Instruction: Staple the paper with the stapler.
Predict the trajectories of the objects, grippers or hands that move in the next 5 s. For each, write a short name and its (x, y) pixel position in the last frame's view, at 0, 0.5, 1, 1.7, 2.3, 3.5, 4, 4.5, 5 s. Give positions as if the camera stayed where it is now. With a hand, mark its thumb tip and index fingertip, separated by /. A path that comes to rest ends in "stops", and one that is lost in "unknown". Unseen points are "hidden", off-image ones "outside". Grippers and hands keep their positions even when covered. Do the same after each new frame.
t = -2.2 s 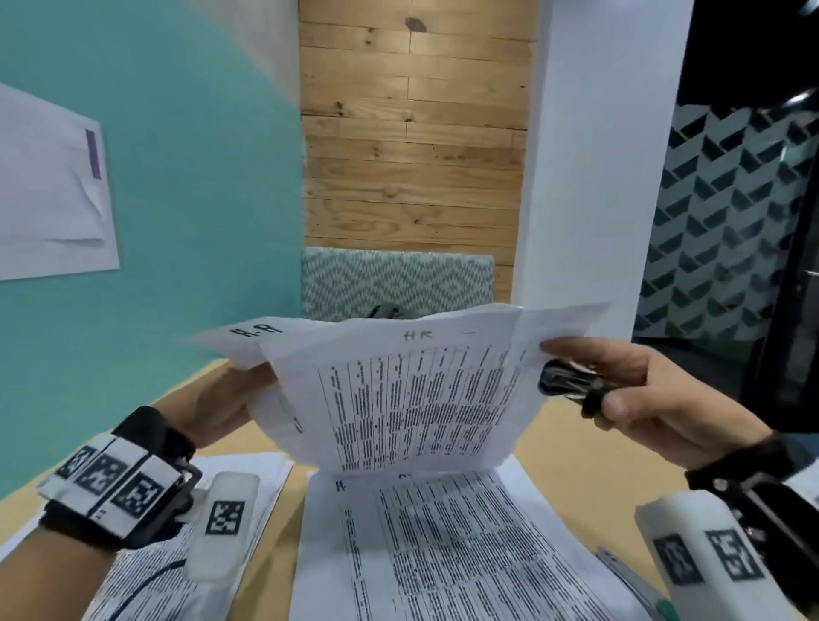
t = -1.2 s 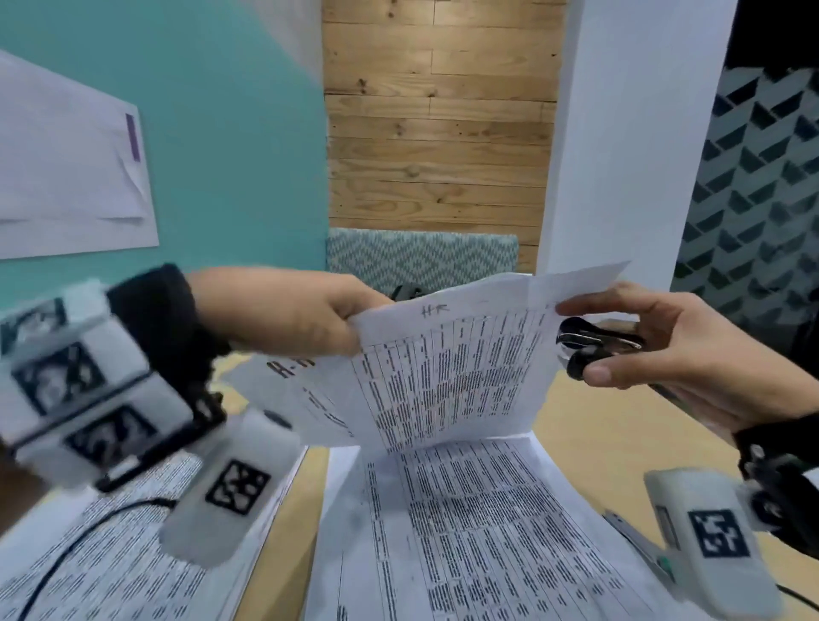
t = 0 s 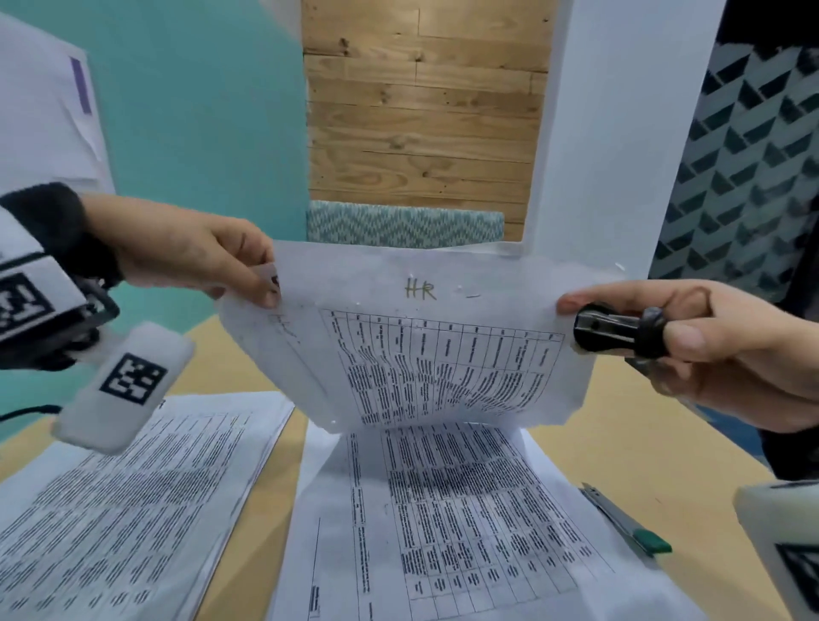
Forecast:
black staple remover: (619, 332) (602, 292) (566, 333) (549, 343) (507, 332) (481, 386) (488, 383) (496, 380) (503, 376)
printed sheets marked HR: (429, 346) (414, 322) (413, 390) (419, 406) (437, 437) (421, 455) (422, 453) stops
left hand: (270, 316)/(297, 322) (267, 341)/(319, 293) (273, 407)/(339, 382) (458, 348)/(427, 341) (448, 374)/(428, 396) (443, 369)/(446, 400) unknown
right hand: (767, 379)/(579, 307) (695, 315)/(565, 274) (608, 334)/(532, 329) (589, 343)/(520, 338) (480, 376)/(467, 322) (466, 416)/(444, 383) unknown

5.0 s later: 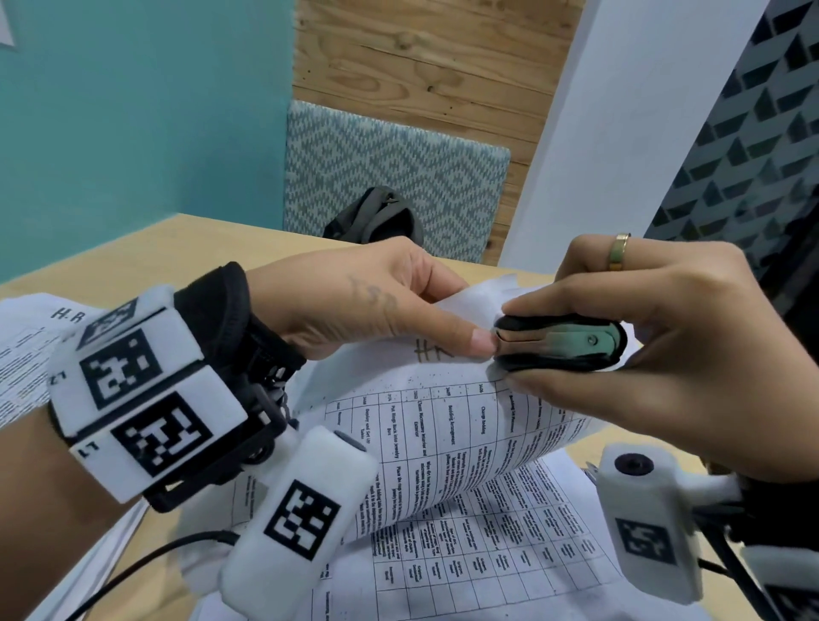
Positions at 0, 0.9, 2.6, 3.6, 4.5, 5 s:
black staple remover: (559, 343) (594, 353) (552, 346) (547, 366) (613, 301) (621, 387)
printed sheets marked HR: (429, 429) (422, 412) (427, 426) (425, 432) (462, 415) (444, 389)
left hand: (484, 359)/(503, 359) (493, 321)/(500, 341) (487, 336)/(509, 313) (478, 352)/(501, 337) (489, 353)/(501, 322) (475, 309)/(471, 295)
right hand: (508, 389)/(501, 346) (547, 426)/(524, 366) (494, 374)/(463, 309) (503, 397)/(490, 367) (549, 357)/(539, 310) (626, 500)/(550, 391)

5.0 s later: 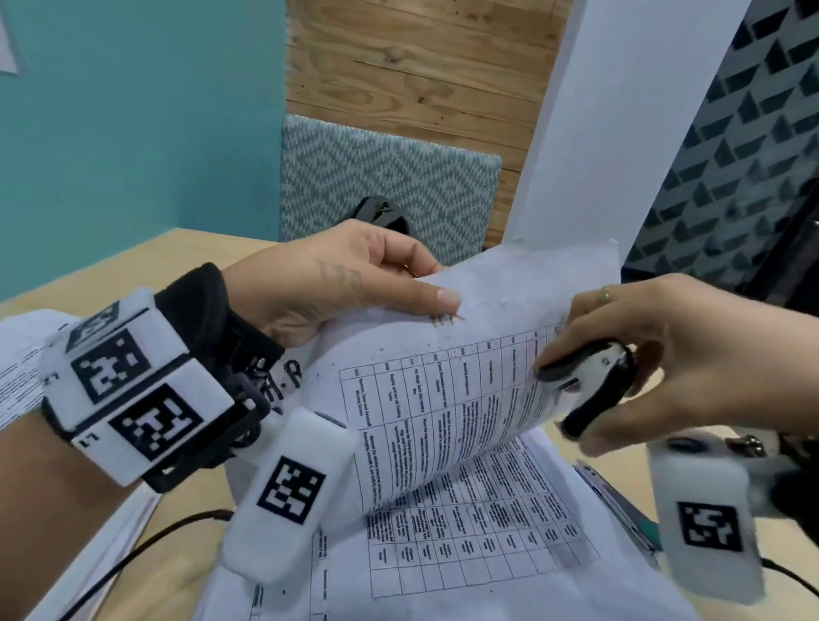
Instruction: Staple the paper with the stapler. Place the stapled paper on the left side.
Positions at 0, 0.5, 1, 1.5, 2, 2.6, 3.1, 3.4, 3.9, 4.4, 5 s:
black staple remover: (592, 382) (615, 369) (642, 290) (607, 309) (527, 383) (531, 398) (568, 368) (570, 365) (578, 371) (615, 244) (692, 247)
printed sheets marked HR: (435, 391) (426, 387) (464, 276) hidden outside (5, 509) stops
printed sheets marked Admin: (454, 531) (454, 531) (454, 531) (454, 531) (454, 531) (454, 531) (454, 531) (503, 520) (561, 527) (512, 175) hidden
left hand: (457, 313)/(454, 300) (437, 330)/(480, 269) (331, 285)/(357, 230) (229, 36)/(273, 23) outside outside (393, 358)/(381, 317) (388, 367)/(378, 347) (398, 263)/(379, 266) outside (268, 189)/(330, 161)
right hand: (597, 485)/(529, 388) (661, 440)/(553, 369) (691, 370)/(584, 268) (640, 360)/(547, 290) (528, 357)/(480, 380) (565, 399)/(484, 392) (540, 352)/(521, 356) (543, 351)/(523, 354) (548, 359)/(537, 364) (625, 223)/(569, 211) (812, 247)/(632, 173)

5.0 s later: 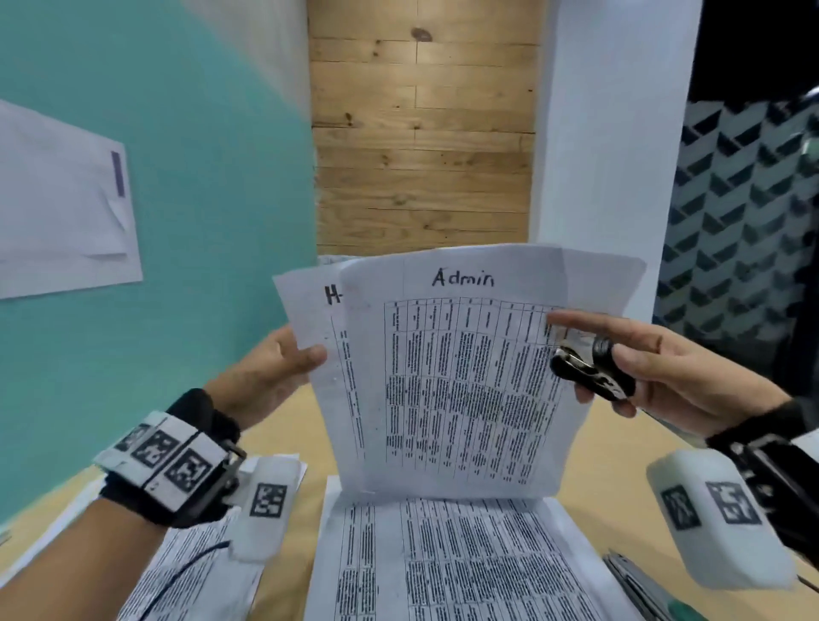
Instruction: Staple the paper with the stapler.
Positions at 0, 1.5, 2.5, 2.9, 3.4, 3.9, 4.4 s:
black staple remover: (592, 369) (583, 510) (458, 437) (455, 445) (458, 446) (464, 449) (461, 441)
printed sheets marked Admin: (454, 378) (410, 502) (399, 505) (404, 515) stops
left hand: (332, 371)/(363, 336) (408, 393)/(397, 353) (425, 430)/(430, 446) (429, 437)/(433, 457) (436, 448)/(426, 454) (428, 434)/(430, 452) (436, 450)/(441, 450)
right hand: (642, 370)/(552, 320) (626, 530)/(533, 449) (452, 472)/(425, 421) (452, 470)/(419, 426) (450, 466)/(422, 431) (451, 468)/(426, 439) (438, 457)/(425, 432)

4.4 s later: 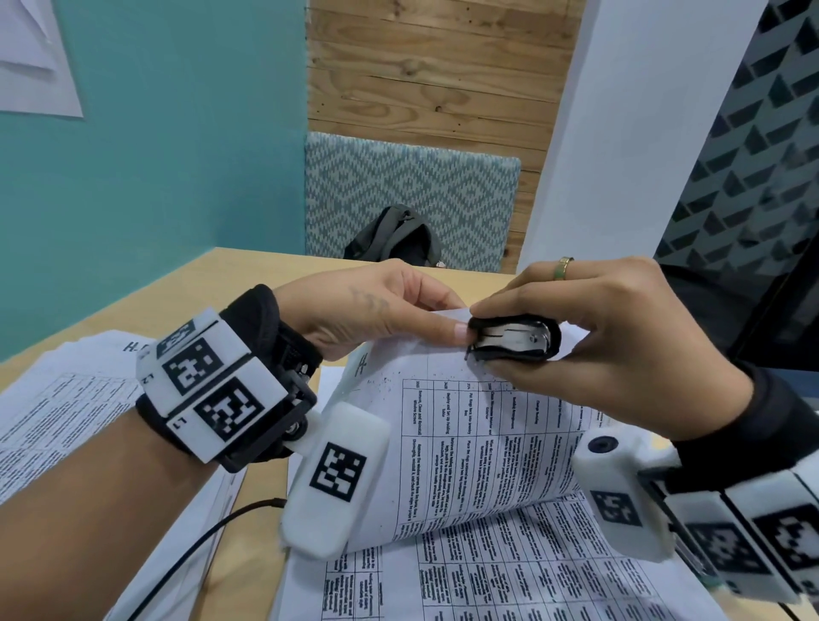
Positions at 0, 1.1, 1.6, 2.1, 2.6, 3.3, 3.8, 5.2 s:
black staple remover: (514, 338) (549, 306) (560, 285) (586, 300) (559, 345) (543, 331) (539, 338) (533, 353)
printed sheets marked Admin: (463, 435) (489, 422) (488, 417) (488, 407) (479, 410) (474, 426) (467, 431) (465, 437)
left hand: (473, 348)/(478, 348) (497, 327)/(494, 338) (525, 331)/(500, 330) (503, 308)/(479, 323) (470, 317)/(467, 324) (495, 328)/(506, 351) (486, 320)/(483, 352) (496, 348)/(511, 371)
right hand: (483, 356)/(464, 324) (504, 353)/(500, 301) (523, 303)/(514, 303) (544, 332)/(540, 317) (537, 398)/(509, 331) (525, 357)/(501, 307) (523, 366)/(494, 314) (504, 376)/(500, 352)

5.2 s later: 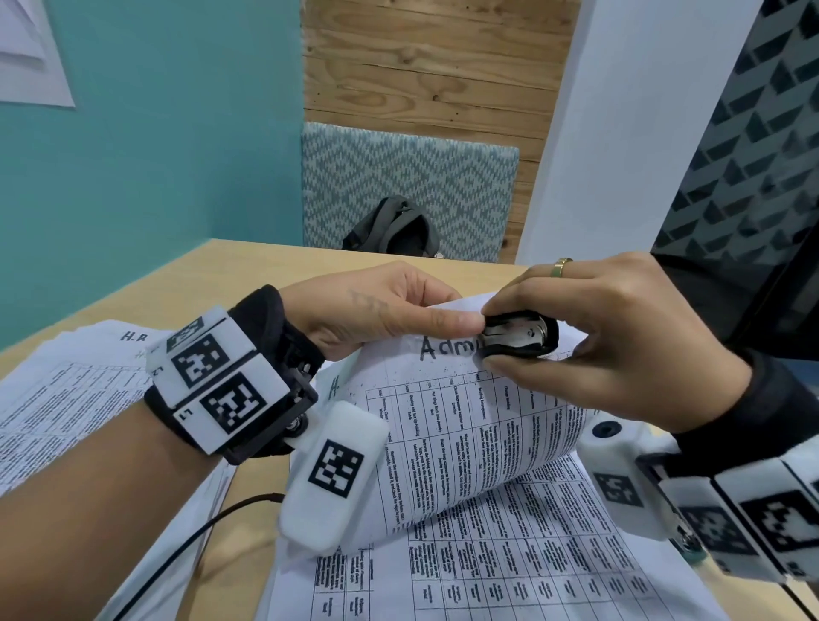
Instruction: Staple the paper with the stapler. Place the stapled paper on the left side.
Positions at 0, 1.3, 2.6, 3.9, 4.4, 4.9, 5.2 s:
black staple remover: (517, 334) (628, 335) (685, 228) (618, 265) (648, 244) (631, 257) (603, 253)
printed sheets marked Admin: (454, 420) (434, 378) hidden (147, 620) stops
unlabelled sheets with printed tables: (486, 540) (486, 540) (486, 540) (486, 540) (486, 540) (486, 486) (524, 435)
left hand: (481, 330)/(497, 353) (445, 282)/(448, 290) outside (403, 354)/(391, 338) (421, 376)/(414, 353) (434, 325)/(427, 326) (454, 239)/(452, 248)
right hand: (488, 357)/(486, 335) (646, 385)/(582, 336) (783, 250)/(626, 218) (677, 242)/(565, 254) (665, 208)/(634, 236) (638, 231)/(602, 243) (587, 246)/(584, 250)

